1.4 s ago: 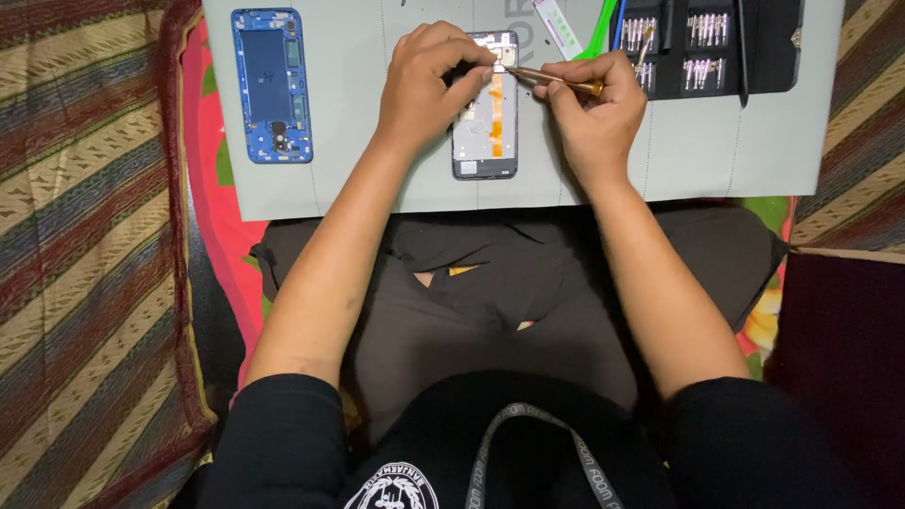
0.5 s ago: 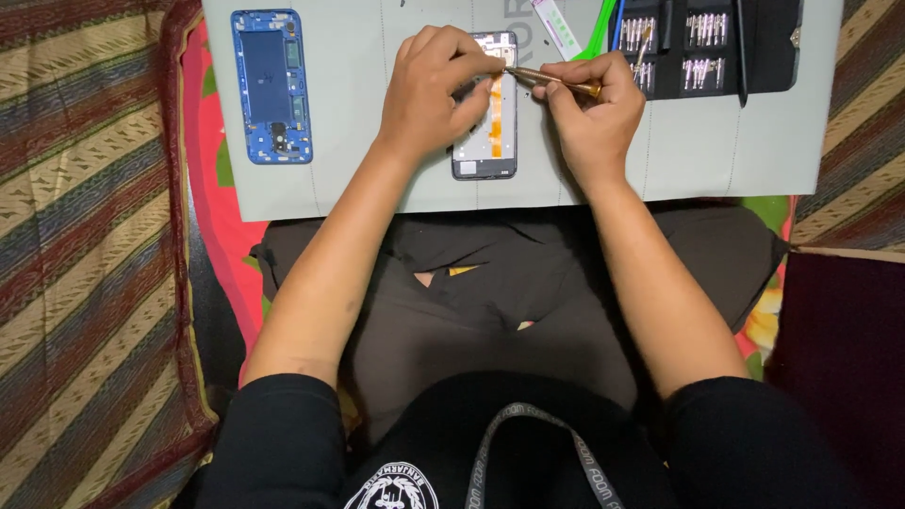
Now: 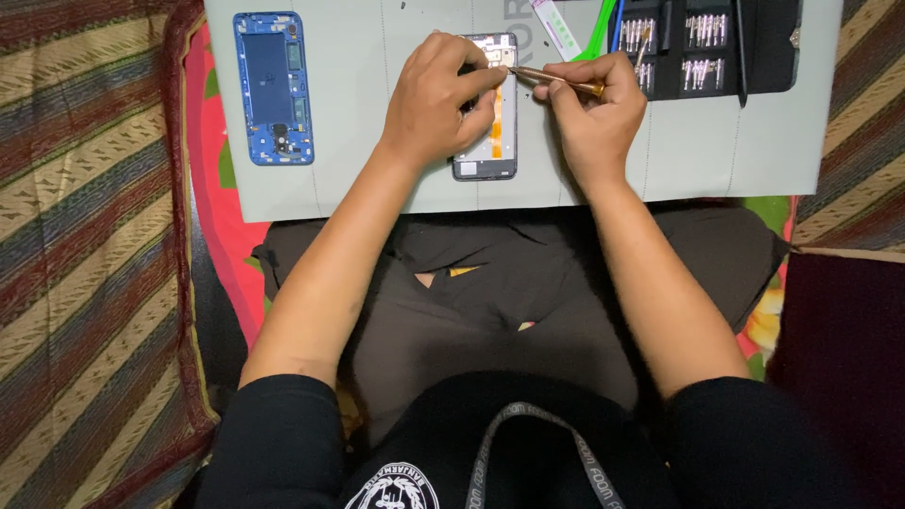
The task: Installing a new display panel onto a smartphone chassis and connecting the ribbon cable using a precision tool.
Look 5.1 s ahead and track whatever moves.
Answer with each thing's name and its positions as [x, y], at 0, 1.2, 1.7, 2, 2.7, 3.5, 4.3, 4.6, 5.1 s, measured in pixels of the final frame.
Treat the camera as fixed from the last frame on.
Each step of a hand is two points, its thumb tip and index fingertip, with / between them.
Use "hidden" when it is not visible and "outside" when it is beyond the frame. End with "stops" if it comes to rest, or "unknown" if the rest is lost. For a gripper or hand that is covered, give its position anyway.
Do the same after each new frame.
gold precision screwdriver: [561, 81] [573, 75] [573, 73] [572, 56] [491, 96] [473, 116] [568, 14] [546, 40] [541, 44]
left hand: [493, 91]/[504, 73] [486, 89]/[499, 73] [465, 84]/[484, 72] [460, 82]/[483, 69] [457, 79]/[480, 65] [440, 58]/[473, 61] [440, 59]/[475, 57] [449, 64]/[480, 63] [458, 69]/[482, 72]
right hand: [559, 82]/[578, 80] [569, 77]/[603, 53] [561, 75]/[619, 21] [564, 60]/[588, 30] [556, 64]/[539, 48] [491, 115]/[485, 109] [561, 25]/[568, 9] [538, 49]/[548, 37] [533, 50]/[543, 38]

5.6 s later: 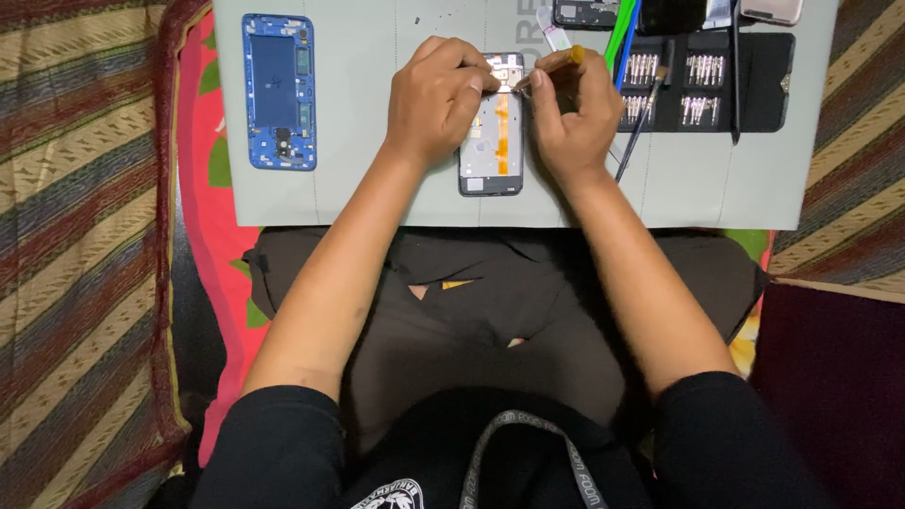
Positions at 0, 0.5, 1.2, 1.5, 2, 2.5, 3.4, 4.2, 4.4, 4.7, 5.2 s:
gold precision screwdriver: [552, 69] [527, 68] [521, 61] [522, 62] hidden hidden [527, 46] [580, 96] [602, 88] [591, 105] [570, 113]
left hand: [473, 84]/[493, 88] [470, 84]/[488, 93] [468, 84]/[489, 93] [467, 84]/[486, 94] [467, 84]/[486, 89] [467, 85]/[488, 92] [466, 86]/[489, 92] [455, 72]/[486, 84] stops
right hand: [537, 71]/[548, 60] [526, 74]/[540, 50] [523, 70]/[536, 30] [526, 68]/[528, 30] [509, 57]/[551, 40] [510, 61]/[550, 48] [510, 60]/[533, 47] [567, 105]/[579, 91] [585, 86]/[593, 84] [577, 106]/[581, 100] [553, 116]/[562, 115]

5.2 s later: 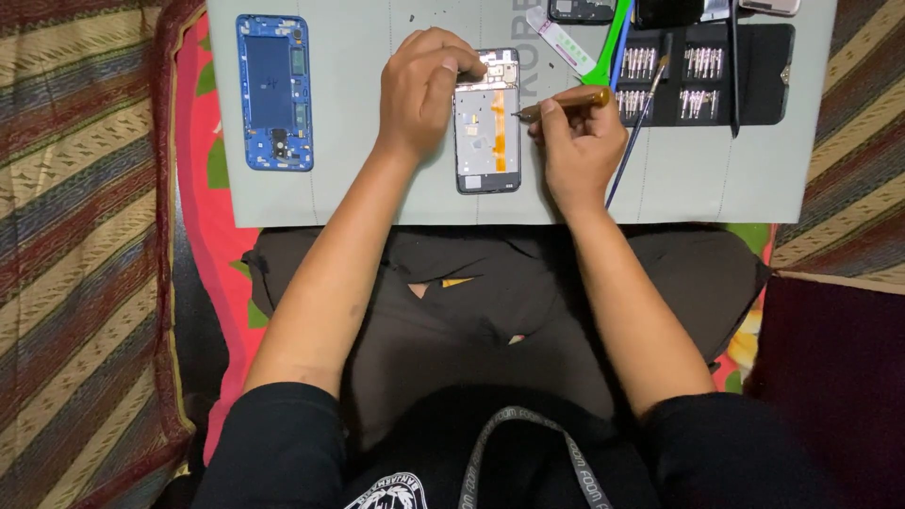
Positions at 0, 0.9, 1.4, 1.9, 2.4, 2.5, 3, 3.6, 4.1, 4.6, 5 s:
gold precision screwdriver: [566, 102] [578, 66] [574, 66] stops
left hand: [449, 69]/[481, 78] [497, 84]/[498, 73] [499, 95]/[507, 64] [498, 95]/[509, 51] [498, 96]/[511, 55] [498, 98]/[511, 53] [499, 99]/[513, 56] [494, 97]/[506, 48] [495, 97]/[506, 48] [494, 99]/[507, 49] [494, 101]/[513, 60]
right hand: [549, 105]/[558, 104] [563, 61]/[570, 67] [559, 63]/[566, 67] [560, 61]/[566, 66] [559, 62]/[564, 67] stops

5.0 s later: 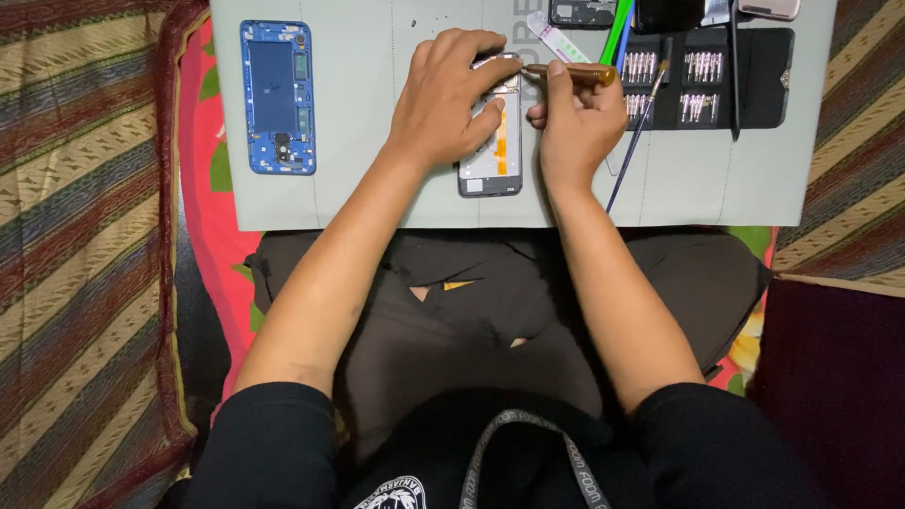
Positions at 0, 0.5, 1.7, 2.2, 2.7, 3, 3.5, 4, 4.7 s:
left hand: [497, 104]/[517, 63] [495, 105]/[506, 57] [499, 78]/[497, 79] [504, 84]/[495, 83] [485, 73]/[486, 72] [483, 72]/[484, 68] [496, 72]/[498, 64] [485, 95]/[487, 89] [477, 94]/[484, 81]

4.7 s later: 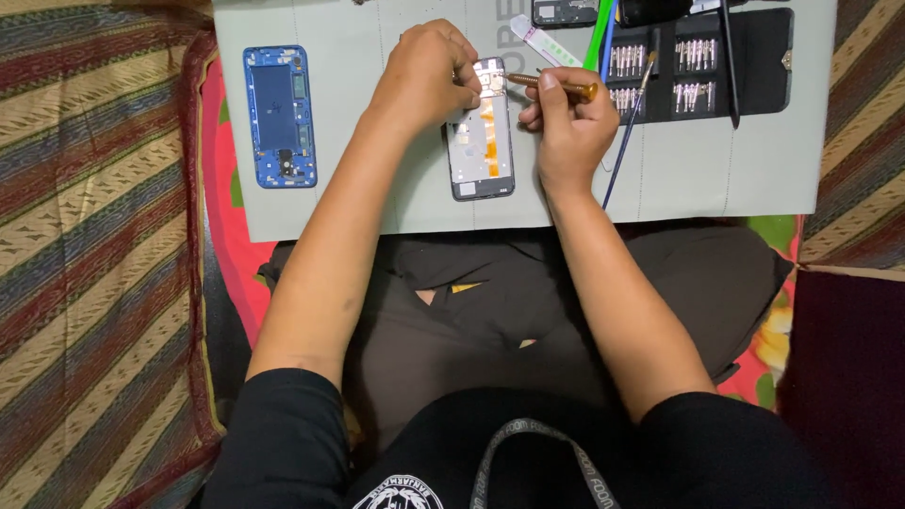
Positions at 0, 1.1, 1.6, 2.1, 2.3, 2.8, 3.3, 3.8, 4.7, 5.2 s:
gold precision screwdriver: [552, 85] [526, 95] stops
right hand: [547, 79]/[547, 78] [520, 92]/[519, 91] [518, 94]/[518, 89] [517, 96]/[516, 94] stops

